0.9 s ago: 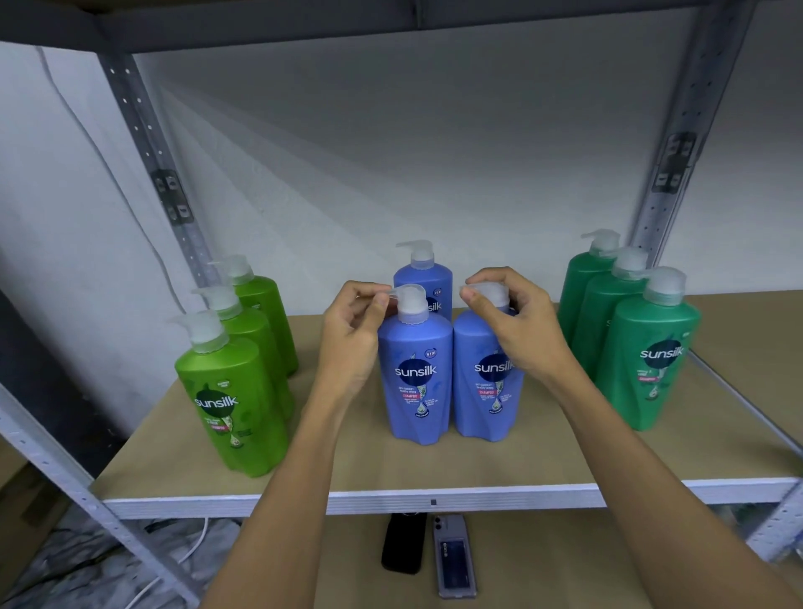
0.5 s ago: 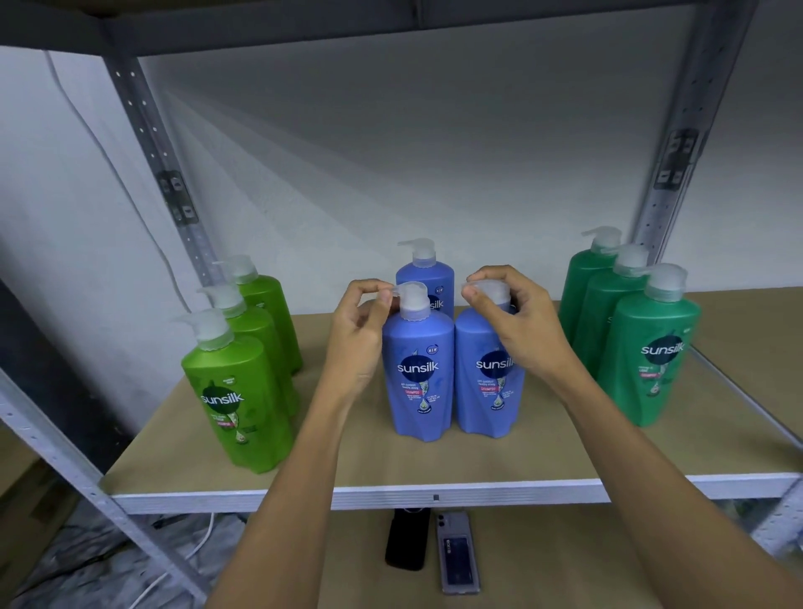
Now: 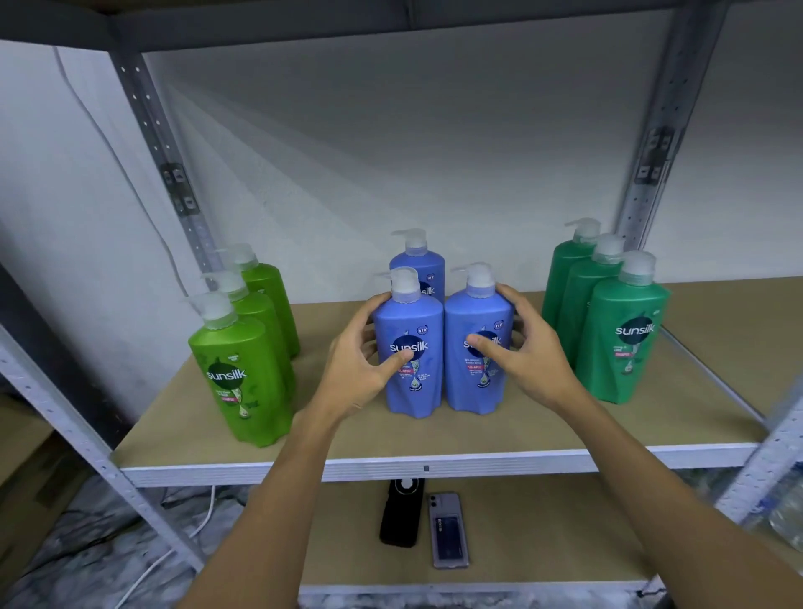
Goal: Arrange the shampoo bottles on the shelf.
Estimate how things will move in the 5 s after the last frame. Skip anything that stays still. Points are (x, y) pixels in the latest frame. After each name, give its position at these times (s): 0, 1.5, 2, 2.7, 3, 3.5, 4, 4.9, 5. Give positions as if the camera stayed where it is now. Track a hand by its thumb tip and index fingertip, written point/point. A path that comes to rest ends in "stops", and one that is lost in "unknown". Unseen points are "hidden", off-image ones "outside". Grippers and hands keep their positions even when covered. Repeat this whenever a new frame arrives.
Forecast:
blue Sunsilk pump bottle: (409, 350) (420, 318) (405, 319) (396, 302) stops
blue Sunsilk pump bottle: (477, 348) (477, 348) (443, 352) (427, 350) stops
lime green Sunsilk pump bottle: (242, 377) (242, 377) (242, 377) (242, 377) (242, 377) (242, 377) (242, 377) (273, 370) (284, 366)
lime green Sunsilk pump bottle: (267, 326) (267, 326) (267, 326) (267, 326) (267, 326) (267, 326) (267, 326) (231, 343) (241, 343)
left hand: (414, 353)/(392, 297) (424, 322)/(399, 278) (375, 294)/(395, 286) (372, 289)/(394, 280) (381, 326)/(391, 311) (293, 404)/(289, 374) (159, 378)/(154, 346) (207, 315)/(219, 298) (219, 318)/(222, 299)
right hand: (471, 338)/(489, 287) (480, 360)/(491, 294) (446, 361)/(456, 296) (427, 359)/(440, 295) (439, 346)/(448, 302) (364, 398)/(379, 343) (233, 372)/(258, 287) (262, 372)/(262, 290) (273, 369)/(273, 290)

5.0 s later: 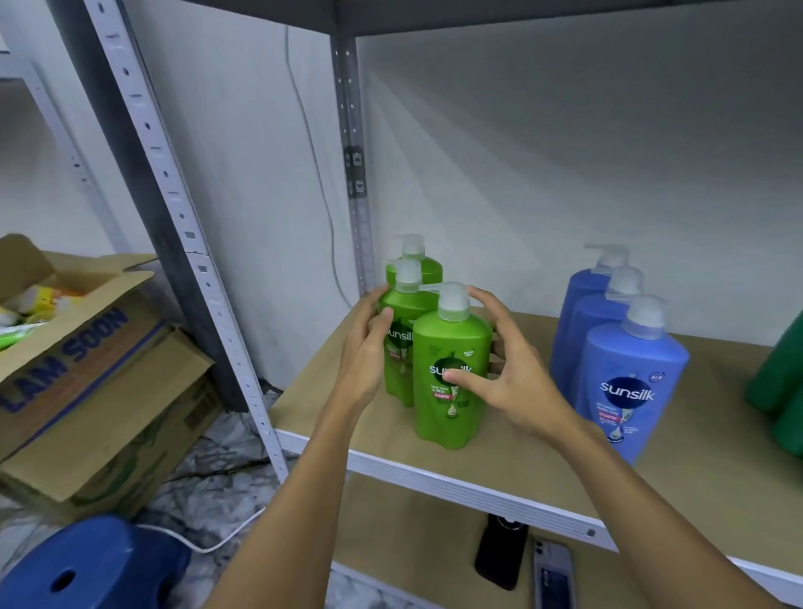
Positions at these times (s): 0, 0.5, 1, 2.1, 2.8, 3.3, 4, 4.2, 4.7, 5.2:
lime green Sunsilk pump bottle: (450, 373) (468, 371) (473, 370) (469, 371) (474, 370) (471, 370) (471, 368) (471, 368) (406, 369) (383, 358)
lime green Sunsilk pump bottle: (404, 337) (402, 351) (401, 374) (398, 366) (402, 383) (401, 350) (403, 329) (404, 330) (374, 313) (374, 313)
left hand: (392, 307)/(393, 288) (395, 323)/(387, 297) (394, 339)/(388, 306) (373, 288)/(375, 290) (403, 379)/(385, 307) (386, 354)/(370, 295) (390, 340)/(383, 283) (391, 339)/(380, 283) (350, 305)/(370, 297) (331, 307)/(350, 299)
right hand: (445, 375)/(464, 291) (467, 373)/(485, 288) (472, 371)/(490, 285) (441, 281)/(455, 287) (468, 357)/(489, 301) (474, 375)/(491, 314) (474, 380)/(489, 315) (480, 382)/(490, 315) (410, 383)/(425, 315) (377, 369)/(403, 306)

